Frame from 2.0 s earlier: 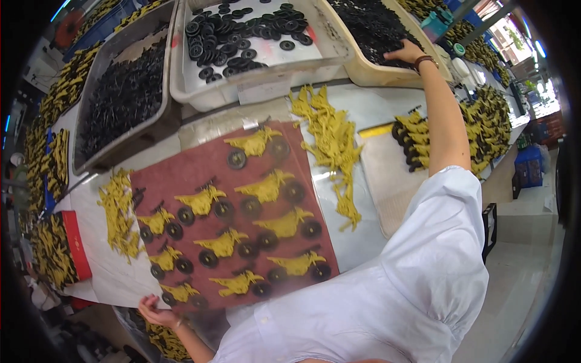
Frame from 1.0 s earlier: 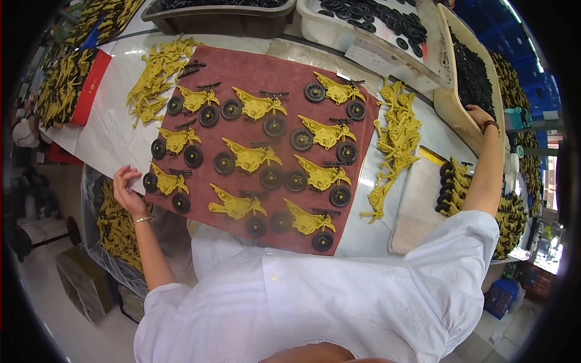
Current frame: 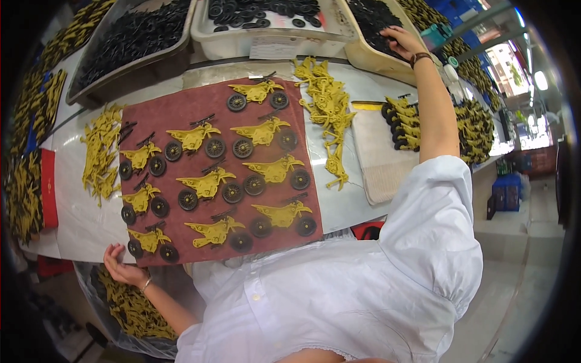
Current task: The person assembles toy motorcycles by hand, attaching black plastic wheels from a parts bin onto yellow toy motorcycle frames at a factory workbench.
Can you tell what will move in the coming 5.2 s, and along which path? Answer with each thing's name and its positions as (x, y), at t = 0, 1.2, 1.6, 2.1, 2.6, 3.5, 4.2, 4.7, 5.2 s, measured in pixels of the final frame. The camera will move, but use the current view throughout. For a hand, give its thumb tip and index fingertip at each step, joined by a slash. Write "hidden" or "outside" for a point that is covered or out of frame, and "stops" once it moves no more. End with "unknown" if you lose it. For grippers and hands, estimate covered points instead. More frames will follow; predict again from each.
bunch of small black plastic parts: (389, 38) (192, 100) (193, 102) (189, 105) stops
small black plastic piece: hidden hidden hidden hidden (196, 82) (177, 82) (202, 85) (185, 81) (251, 68)
left hand: (109, 258)/(113, 247) (120, 251)/(117, 243) (121, 252)/(118, 243) (120, 252)/(116, 242) (119, 253)/(116, 243) (120, 252)/(116, 244) (117, 250)/(115, 242) (113, 253)/(112, 244) (106, 244)/(100, 233)
right hand: (384, 31)/(383, 30) (193, 116)/(177, 97) (210, 106)/(188, 89) (208, 94)/(202, 87) (201, 85)/(197, 73) (183, 83)/(181, 77) (205, 89)/(206, 83) (188, 81)/(187, 80) (254, 70)/(252, 69)

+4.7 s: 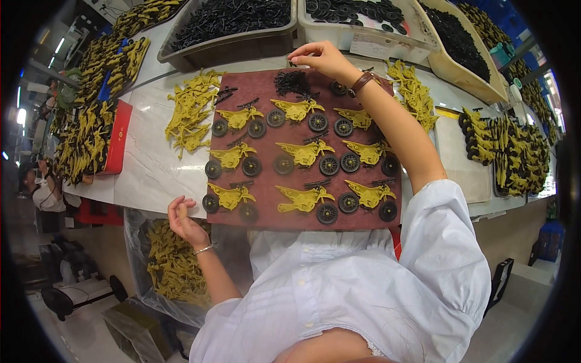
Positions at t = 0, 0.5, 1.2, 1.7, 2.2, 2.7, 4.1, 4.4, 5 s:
small black plastic piece: (290, 61) (352, 61) hidden hidden hidden hidden hidden hidden hidden
left hand: (180, 206)/(181, 198) (185, 188)/(181, 177) (355, 111)/(352, 86) (356, 111)/(353, 88) (354, 111)/(351, 85) (372, 106)/(379, 97) (353, 128)/(357, 114) (350, 138)/(352, 122) (346, 133)/(352, 121)
right hand: (293, 62)/(290, 61) (355, 62)/(352, 62) (366, 90)/(358, 86) (363, 92)/(363, 85) (360, 93)/(361, 88) (384, 101)/(379, 78) (373, 131)/(372, 130) (368, 128)/(366, 126) (372, 123)/(372, 117)

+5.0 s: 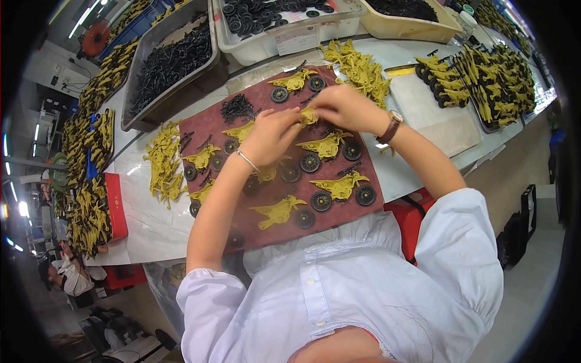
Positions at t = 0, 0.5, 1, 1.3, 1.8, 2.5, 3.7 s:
yellow toy motorcycle with black wheels: (310, 119) (310, 119) (310, 119) (313, 102) (268, 150) (273, 210) (287, 201)
yellow motorcycle body half: hidden hidden (361, 71) (360, 76) (314, 94) (287, 192) (306, 192)
left hand: (298, 134)/(301, 120) (279, 113)/(279, 109) (299, 94)/(298, 97) (301, 95)/(304, 94) (255, 135)/(269, 128) (262, 194)/(276, 178) (293, 196)/(290, 176)
right hand: (320, 114)/(318, 108) (355, 88)/(357, 71) (354, 81)/(365, 69) (355, 82)/(364, 75) (340, 107)/(332, 94) (315, 185)/(297, 184) (327, 193)/(316, 169)

